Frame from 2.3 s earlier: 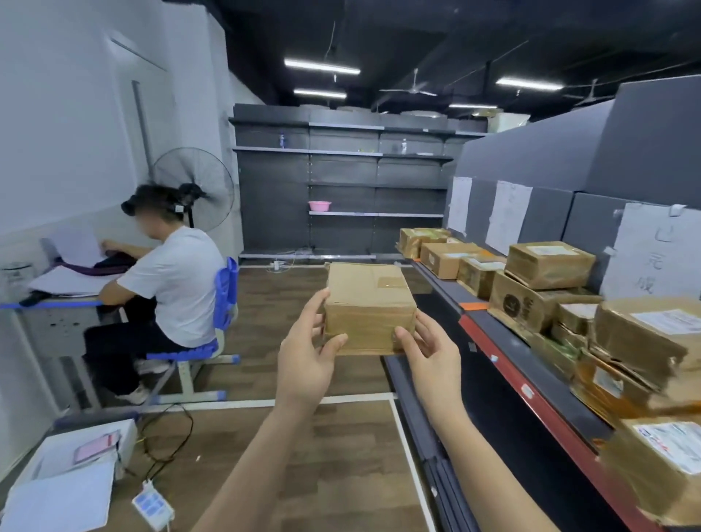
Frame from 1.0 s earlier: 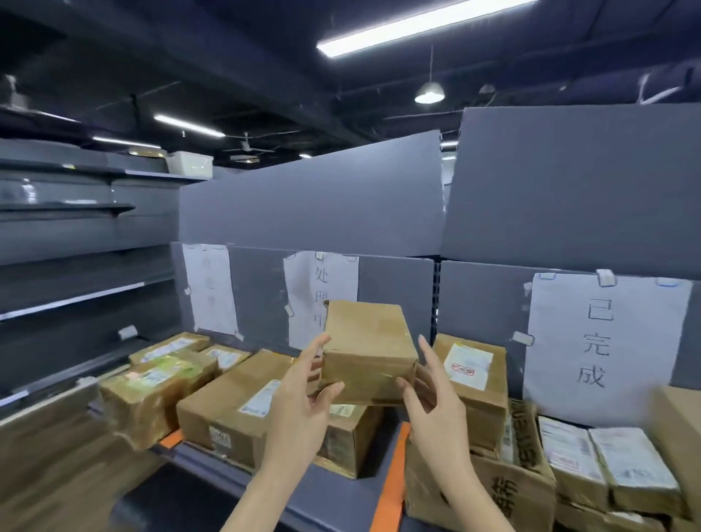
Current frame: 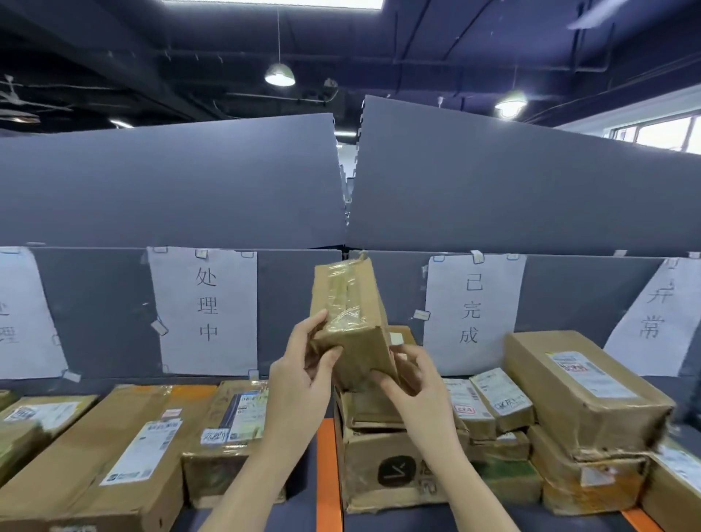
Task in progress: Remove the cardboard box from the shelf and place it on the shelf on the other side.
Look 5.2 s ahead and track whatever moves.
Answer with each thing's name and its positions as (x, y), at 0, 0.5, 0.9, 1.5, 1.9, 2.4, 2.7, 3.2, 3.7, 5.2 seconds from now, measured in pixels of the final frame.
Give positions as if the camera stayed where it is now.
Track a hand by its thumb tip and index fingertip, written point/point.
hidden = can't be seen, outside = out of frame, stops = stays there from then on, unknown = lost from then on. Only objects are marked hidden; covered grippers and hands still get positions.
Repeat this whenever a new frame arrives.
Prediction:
small cardboard box with white label and blue-edged sticker: (350, 320) (371, 316) (366, 321) (486, 358) outside outside outside outside outside hidden
left hand: (338, 352)/(333, 314) (376, 359)/(325, 290) (344, 368)/(326, 312) (459, 403)/(425, 335) outside outside outside outside/(700, 415) (688, 442)/(627, 401) outside
right hand: (370, 374)/(384, 346) (379, 357)/(401, 317) (395, 352)/(395, 330) (493, 398)/(500, 355) outside outside outside outside outside/(689, 426) outside

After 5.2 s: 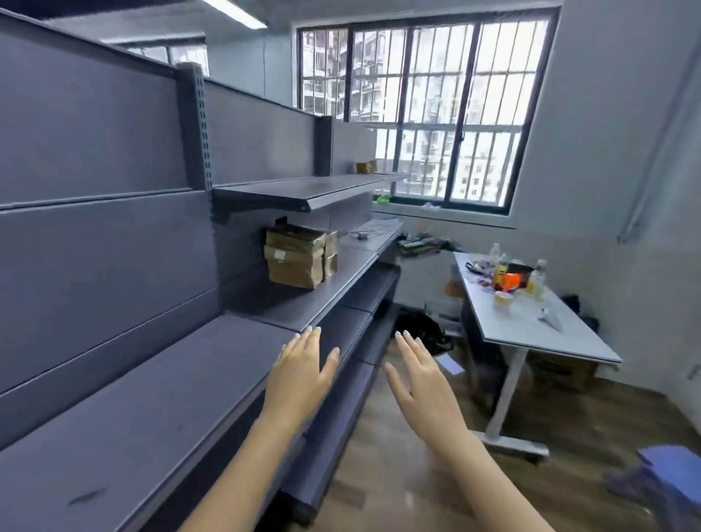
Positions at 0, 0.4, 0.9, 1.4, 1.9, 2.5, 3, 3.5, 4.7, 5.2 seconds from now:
SF Express cardboard box with QR codes: (325, 242) (325, 242) (325, 242) (325, 242) (325, 242) (330, 229) (362, 217) (371, 215) (549, 503) hidden
left hand: (335, 346)/(318, 319) (393, 300)/(379, 283) (384, 243)/(375, 234) (364, 239)/(349, 234) (342, 237)/(330, 226) (339, 235)/(327, 224) (371, 223)/(363, 210) (382, 225)/(377, 211) (560, 482)/(606, 484) unknown
right hand: (386, 360)/(398, 326) (422, 313)/(427, 293) (403, 250)/(404, 239) (379, 237)/(373, 228) (350, 233)/(344, 220) (342, 232)/(336, 221) (373, 219)/(365, 208) (382, 218)/(375, 203) (512, 448)/(496, 434) unknown

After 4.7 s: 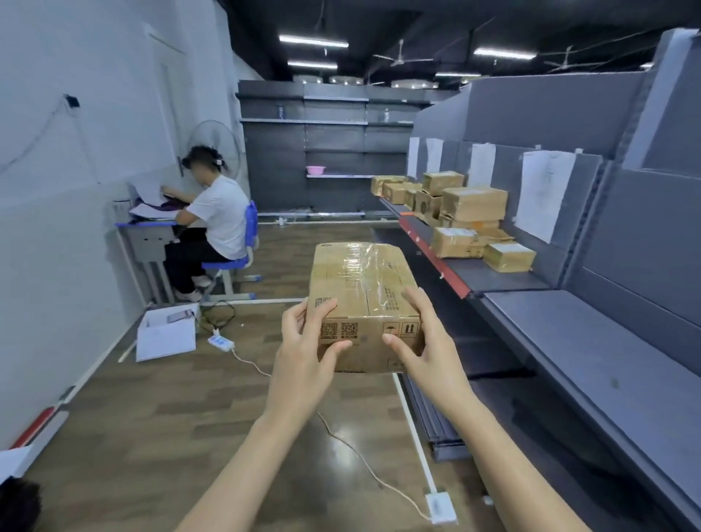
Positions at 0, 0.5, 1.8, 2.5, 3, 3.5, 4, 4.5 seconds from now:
SF Express cardboard box with QR codes: (363, 305) (304, 217) (371, 166) (413, 158) (414, 160) stops
left hand: (348, 338)/(338, 296) (297, 234)/(288, 211) (362, 172)/(363, 160) (400, 150)/(406, 151) (401, 161)/(408, 155) (394, 169)/(405, 156) (396, 168)/(402, 163) (397, 157)/(409, 147)
right hand: (383, 333)/(401, 285) (317, 230)/(320, 204) (371, 171)/(377, 161) (406, 168)/(408, 156) (404, 159)/(412, 162) (406, 157)/(422, 160) (404, 157)/(426, 176) (407, 159)/(415, 166)

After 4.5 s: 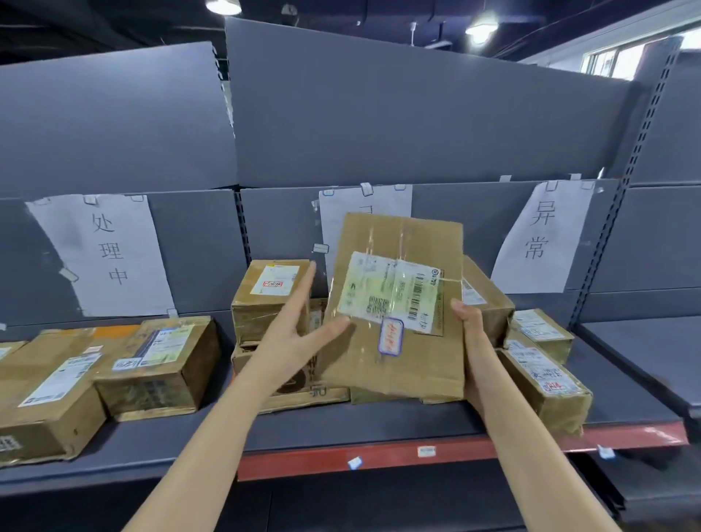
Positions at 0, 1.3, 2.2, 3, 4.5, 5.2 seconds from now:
SF Express cardboard box with QR codes: (394, 307) (244, 314) outside (20, 330) hidden hidden
left hand: (355, 318)/(318, 255) (214, 363)/(130, 312) outside outside (412, 531)/(462, 462) outside
right hand: (438, 303)/(414, 304) (300, 351)/(322, 285) (30, 367)/(62, 323) (42, 340)/(77, 310) outside outside

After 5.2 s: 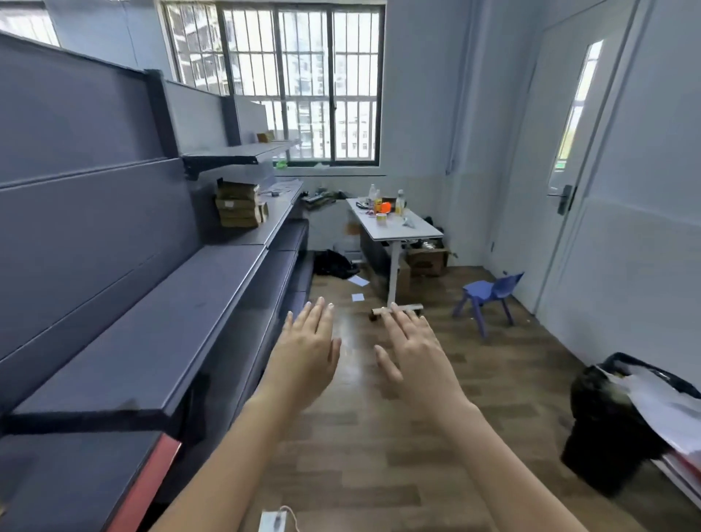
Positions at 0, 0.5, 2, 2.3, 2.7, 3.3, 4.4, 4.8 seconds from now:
crumpled tape-covered cardboard box: (261, 212) (261, 212) (261, 212) (261, 212) (256, 208) (258, 209) (296, 178) (344, 194)
left hand: (341, 338)/(329, 310) (363, 235)/(350, 240) (288, 186)/(278, 182) (281, 193)/(271, 189) (270, 201)/(259, 197) (270, 200)/(261, 200) (310, 172)/(306, 168) (354, 185)/(352, 180)
right hand: (377, 349)/(384, 325) (382, 230)/(382, 223) (297, 185)/(291, 178) (282, 191)/(274, 187) (270, 204)/(260, 199) (271, 203)/(262, 200) (302, 173)/(304, 165) (339, 186)/(342, 181)

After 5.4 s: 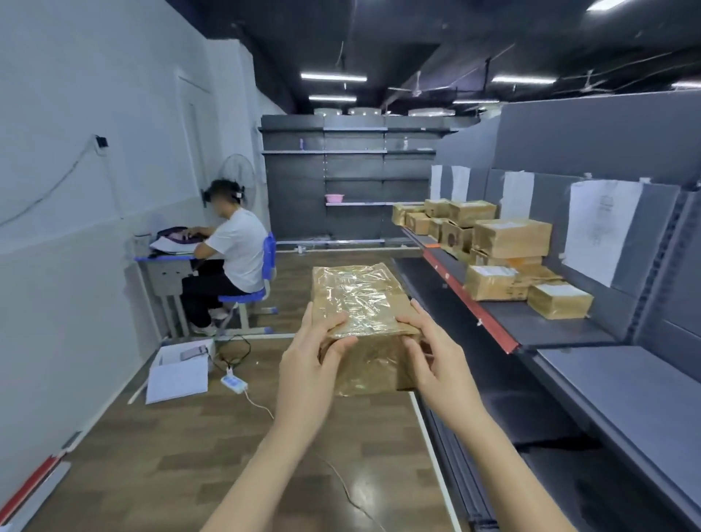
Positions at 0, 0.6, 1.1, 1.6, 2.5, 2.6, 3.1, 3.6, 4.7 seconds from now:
crumpled tape-covered cardboard box: (363, 327) (321, 237) (343, 209) (373, 188) (416, 185) (415, 185) (419, 185) (419, 178) (413, 186)
left hand: (353, 337)/(357, 317) (315, 238)/(316, 228) (339, 207)/(340, 202) (369, 187)/(370, 183) (409, 184)/(413, 179) (407, 184)/(414, 178) (412, 187)/(413, 183) (414, 182)/(416, 170) (406, 185)/(413, 181)
right hand: (409, 339)/(391, 314) (338, 240)/(334, 232) (355, 215)/(353, 206) (382, 193)/(380, 186) (419, 194)/(415, 185) (417, 194)/(414, 183) (418, 192)/(417, 185) (418, 188)/(418, 177) (408, 187)/(419, 182)

